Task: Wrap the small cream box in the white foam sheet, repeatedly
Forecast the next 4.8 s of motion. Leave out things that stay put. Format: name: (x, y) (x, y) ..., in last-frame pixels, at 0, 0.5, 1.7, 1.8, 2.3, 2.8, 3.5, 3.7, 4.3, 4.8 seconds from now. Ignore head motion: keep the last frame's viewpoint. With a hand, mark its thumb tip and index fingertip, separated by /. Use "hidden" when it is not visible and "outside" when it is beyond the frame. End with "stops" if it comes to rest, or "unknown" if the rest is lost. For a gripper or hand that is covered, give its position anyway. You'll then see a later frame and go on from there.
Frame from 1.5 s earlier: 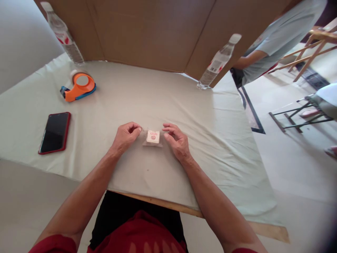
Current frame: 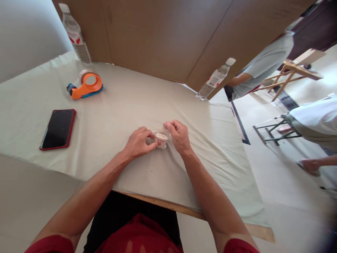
small cream box: (161, 140) (158, 153) (152, 141) (152, 140) (153, 138) (154, 139) (153, 139) (161, 139) (199, 151) (199, 151)
white foam sheet: (161, 138) (159, 142) (160, 131) (161, 131) (158, 129) (157, 130) (159, 143) (156, 145) (153, 139) (153, 136)
left hand: (156, 142)/(151, 140) (153, 136)/(154, 128) (150, 130)/(144, 131) (154, 138)/(147, 135) (132, 130)/(133, 128) (147, 134)/(148, 127) (143, 144)/(150, 124) (146, 150)/(151, 126) (155, 152)/(151, 128) (153, 146)/(148, 128)
right hand: (166, 124)/(165, 128) (166, 110)/(165, 115) (172, 128)/(170, 133) (172, 128)/(171, 132) (177, 128)/(176, 128) (165, 134)/(167, 126) (151, 147)/(151, 131) (159, 145)/(160, 133) (170, 148)/(166, 138) (160, 142)/(159, 133)

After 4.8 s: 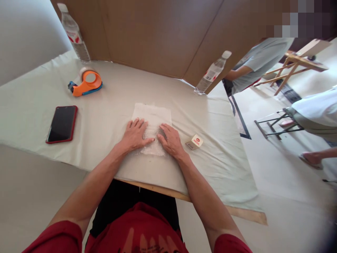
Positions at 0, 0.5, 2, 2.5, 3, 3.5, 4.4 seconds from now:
small cream box: (195, 142) (196, 141) (152, 132) (153, 131) stops
white foam sheet: (152, 129) (152, 129) (152, 129) (152, 129) (151, 129) (151, 122) (155, 121)
left hand: (152, 139)/(147, 123) (152, 143)/(149, 122) (145, 132)/(144, 116) (147, 134)/(153, 124) (150, 134)/(154, 128) (150, 131)/(153, 129) (151, 130)/(147, 132)
right hand: (159, 135)/(157, 127) (189, 143)/(195, 133) (155, 140)/(152, 126) (155, 139)/(154, 124) (156, 156)/(152, 148) (158, 139)/(155, 141) (155, 130)/(157, 133)

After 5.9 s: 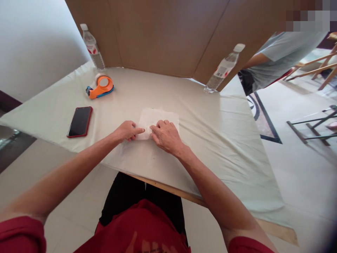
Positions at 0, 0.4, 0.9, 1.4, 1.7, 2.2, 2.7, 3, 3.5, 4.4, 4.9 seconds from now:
small cream box: (148, 131) (149, 132) (152, 130) (158, 132) (161, 132) (165, 136) hidden hidden hidden (160, 134) (159, 133)
white foam sheet: (157, 122) (158, 123) (161, 121) (163, 123) (167, 126) (165, 125) (158, 122) (157, 123) (158, 122) stops
left hand: (144, 131)/(138, 130) (146, 133)/(138, 129) (151, 128)/(148, 126) (154, 129)/(156, 129) (156, 130)/(157, 130) (160, 133)/(161, 132) (161, 133)/(161, 133) (158, 134)/(159, 130) (161, 135)/(158, 132) (162, 134)/(163, 131) (160, 133)/(160, 126)
right hand: (152, 134)/(152, 131) (152, 134)/(152, 131) (153, 133)/(152, 126) (164, 131)/(160, 122) (177, 138)/(182, 132) (170, 130)/(175, 121) (163, 128)/(166, 119) (164, 131)/(162, 123) (167, 133)/(162, 122) (159, 119)/(161, 119) (158, 117)/(159, 117)

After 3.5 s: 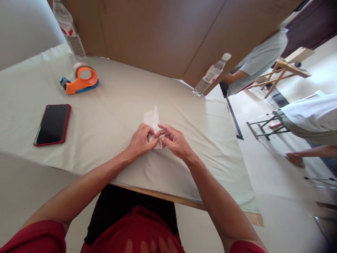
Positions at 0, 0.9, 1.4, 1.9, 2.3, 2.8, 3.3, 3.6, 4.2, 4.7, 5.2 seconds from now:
white foam sheet: (154, 126) (153, 128) (155, 126) (154, 130) (154, 140) (155, 138) (155, 137) (154, 136) (155, 137) (157, 140) (157, 141)
left hand: (155, 139)/(153, 136) (157, 138)/(159, 135) (155, 137)/(155, 129) (155, 136)/(148, 119) (155, 140)/(154, 128) (147, 145)/(156, 129) (156, 134)/(154, 133) (153, 131)/(151, 126) (156, 134)/(154, 133) (157, 144)/(157, 136) (154, 147)/(156, 140)
right hand: (163, 138)/(158, 125) (154, 121)/(154, 121) (154, 120)/(153, 119) (155, 129)/(155, 130) (155, 145)/(153, 138) (156, 142)/(154, 134) (160, 135)/(157, 136) (166, 132)/(166, 125) (164, 134)/(160, 134) (163, 134)/(157, 136) (162, 134)/(157, 137)

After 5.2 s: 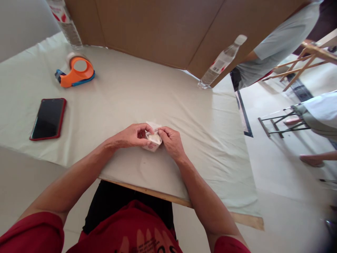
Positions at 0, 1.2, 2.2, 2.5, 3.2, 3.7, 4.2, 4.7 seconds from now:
left hand: (149, 144)/(152, 136) (151, 139)/(152, 134) (152, 134)/(150, 126) (151, 132)/(150, 121) (152, 134)/(152, 131) (152, 135)/(153, 131) stops
right hand: (159, 131)/(154, 133) (157, 128)/(156, 128) (156, 129)/(156, 126) (151, 136)/(155, 122) (155, 126)/(153, 123) (155, 123)/(155, 128) (157, 129)/(150, 131) (157, 136)/(152, 130)

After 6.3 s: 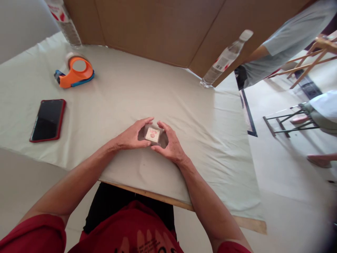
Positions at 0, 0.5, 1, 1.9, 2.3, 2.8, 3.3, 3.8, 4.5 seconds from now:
right hand: (150, 147)/(158, 122) (152, 143)/(158, 123) (152, 143)/(154, 127) (150, 144)/(152, 127) (155, 141)/(159, 128) (152, 142)/(152, 130) (152, 143)/(158, 124) (159, 138)/(158, 127) (156, 128)/(155, 130)

